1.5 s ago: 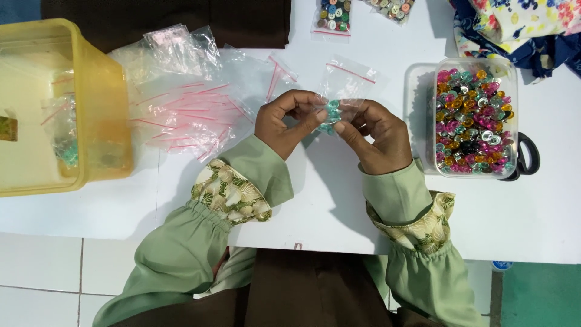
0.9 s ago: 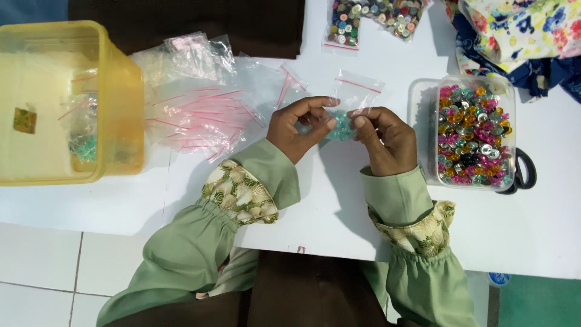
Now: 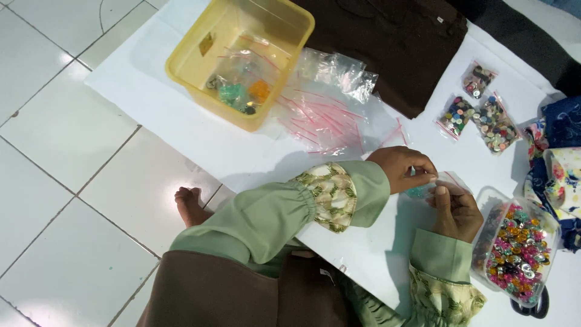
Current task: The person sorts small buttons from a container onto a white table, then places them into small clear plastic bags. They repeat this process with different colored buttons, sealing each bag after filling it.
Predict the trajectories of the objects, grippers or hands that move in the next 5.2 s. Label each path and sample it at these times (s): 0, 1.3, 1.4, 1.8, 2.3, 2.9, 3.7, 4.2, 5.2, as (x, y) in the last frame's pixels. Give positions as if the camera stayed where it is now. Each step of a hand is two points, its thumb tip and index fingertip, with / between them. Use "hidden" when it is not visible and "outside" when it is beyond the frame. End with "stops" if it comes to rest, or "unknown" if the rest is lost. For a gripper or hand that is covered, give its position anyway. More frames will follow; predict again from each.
zip bag of teal buttons: (428, 188) (248, 71) (253, 67) (241, 79) stops
left hand: (433, 178)/(431, 178) (270, 68)/(263, 81) (277, 64)/(276, 69) (437, 157)/(438, 149) (506, 234)/(516, 251) (528, 244)/(555, 256) (467, 194)/(484, 198) (450, 188)/(460, 194) (507, 246)/(523, 252)
right hand: (443, 189)/(438, 186) (281, 109)/(299, 70) (290, 122)/(315, 87) (463, 232)/(480, 216) (533, 273)/(535, 257) (542, 268)/(538, 257) (545, 256)/(542, 252) (430, 204)/(436, 201) (549, 264)/(548, 253)

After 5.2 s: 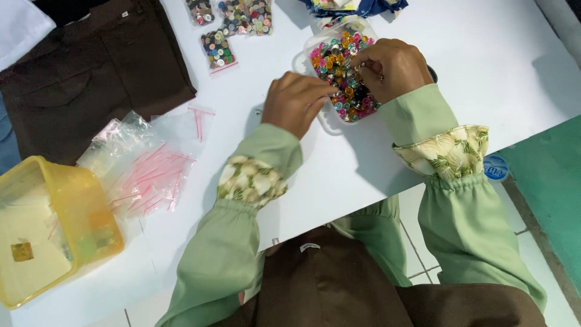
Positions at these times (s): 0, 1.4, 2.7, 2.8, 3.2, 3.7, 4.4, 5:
left hand: (326, 98)/(335, 89) (337, 71)/(347, 62) (245, 122)/(246, 114) (242, 118)/(244, 111) (249, 118)/(248, 116) (246, 124)/(249, 126) (253, 122)/(254, 116) (248, 118)/(249, 108)
right hand: (364, 68)/(352, 64) (351, 85)/(346, 75) (265, 115)/(259, 112) (268, 116)/(260, 111) (266, 115)/(259, 115) (271, 107)/(262, 109) (268, 114)/(261, 115) (280, 114)/(277, 114)

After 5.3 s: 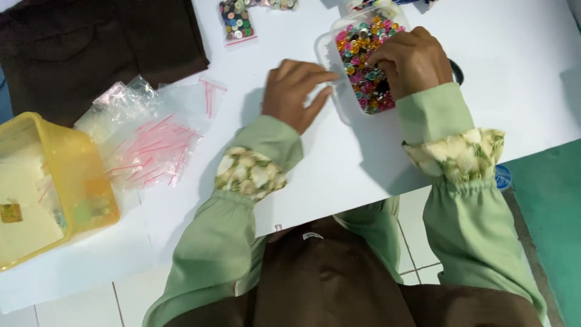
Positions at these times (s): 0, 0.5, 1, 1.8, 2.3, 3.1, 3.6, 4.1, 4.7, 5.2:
left hand: (331, 88)/(336, 78) (352, 79)/(354, 72) (355, 73)/(365, 68) (360, 74)/(368, 63) (356, 66)/(361, 51) (262, 102)/(262, 84) (262, 101)/(262, 85) (260, 100)/(262, 86) (264, 102)/(260, 84) (285, 116)/(263, 83)
right hand: (379, 57)/(370, 59) (375, 62)/(375, 59) (391, 55)/(384, 50) (380, 63)/(381, 65) (375, 60)/(376, 51) (281, 86)/(270, 78) (291, 82)/(271, 79) (287, 88)/(280, 82) (276, 90)/(266, 87) (271, 102)/(265, 97)

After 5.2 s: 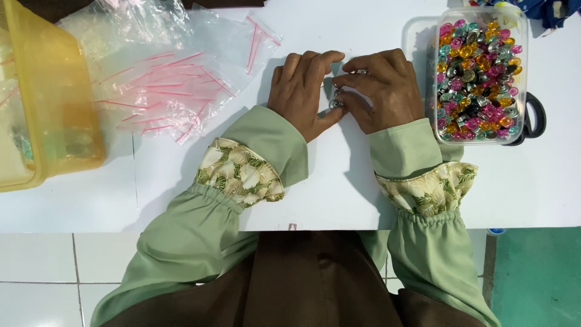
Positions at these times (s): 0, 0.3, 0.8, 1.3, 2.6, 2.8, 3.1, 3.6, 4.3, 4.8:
silver button: (318, 81) (318, 81) (323, 81) (329, 75) (330, 73) stops
silver button: (334, 104) (327, 93) (334, 85) (338, 80) (338, 80) (337, 80) (338, 74) (335, 77) (332, 80) (332, 80)
left hand: (344, 108)/(339, 61) (335, 98)/(337, 61) (333, 88)/(334, 69) (337, 78)/(343, 61) (346, 92)/(344, 55) (342, 87)/(338, 71) (339, 77)/(339, 68) (345, 81)/(347, 79) (337, 87)/(339, 66) (333, 87)/(342, 63)
right hand: (339, 88)/(336, 80) (337, 82)/(334, 76) (347, 77)/(346, 63) (373, 80)/(368, 57) (366, 76)/(365, 57) (367, 73)/(363, 64) (368, 71)/(365, 63) (362, 71)/(359, 69) (372, 62)/(365, 56) (382, 60)/(365, 48)

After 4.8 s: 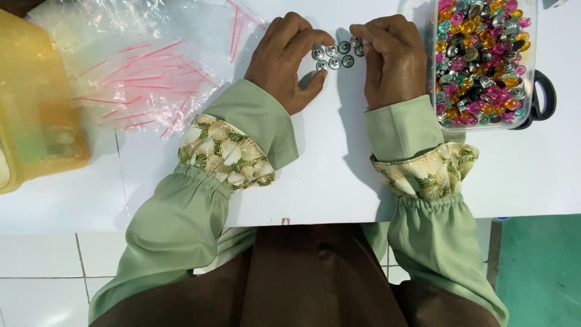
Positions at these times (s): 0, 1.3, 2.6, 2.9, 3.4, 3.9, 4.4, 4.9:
empty clear zip bag: (214, 32) (214, 32) (214, 32) (214, 32) (214, 32) (214, 32) (224, 26) (248, 36)
left hand: (321, 72)/(328, 44) (319, 70)/(328, 44) (319, 69)/(328, 43) (324, 65)/(327, 43) (289, 62)/(290, 32) (208, 44)/(202, 0) (220, 36)/(226, 37) (197, 32)/(198, 36)
right hand: (373, 39)/(353, 27) (368, 55)/(360, 34) (375, 43)/(358, 31) (387, 45)/(365, 25) (374, 54)/(357, 31) (252, 47)/(241, 20) (257, 31)/(258, 32) (303, 42)/(299, 43)

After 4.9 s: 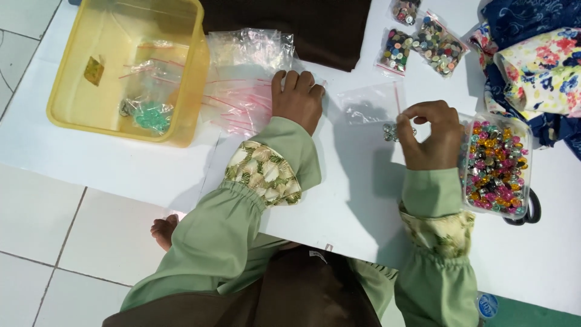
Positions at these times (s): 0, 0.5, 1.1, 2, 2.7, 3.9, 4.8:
empty clear zip bag: (370, 103) (392, 128) (403, 129) (389, 133) (383, 132) (385, 127) (394, 127)
left hand: (319, 89)/(318, 91) (393, 120)/(384, 125) (393, 130)/(391, 124) (387, 130)/(384, 129) (386, 144)/(392, 120) (378, 138)/(386, 116) (395, 133)/(415, 105)
right hand: (402, 118)/(403, 117) (406, 131)/(407, 133) (413, 132)/(415, 129) (394, 141)/(396, 140) (396, 142)/(398, 143) (415, 139)/(406, 130) (397, 139)/(403, 122)

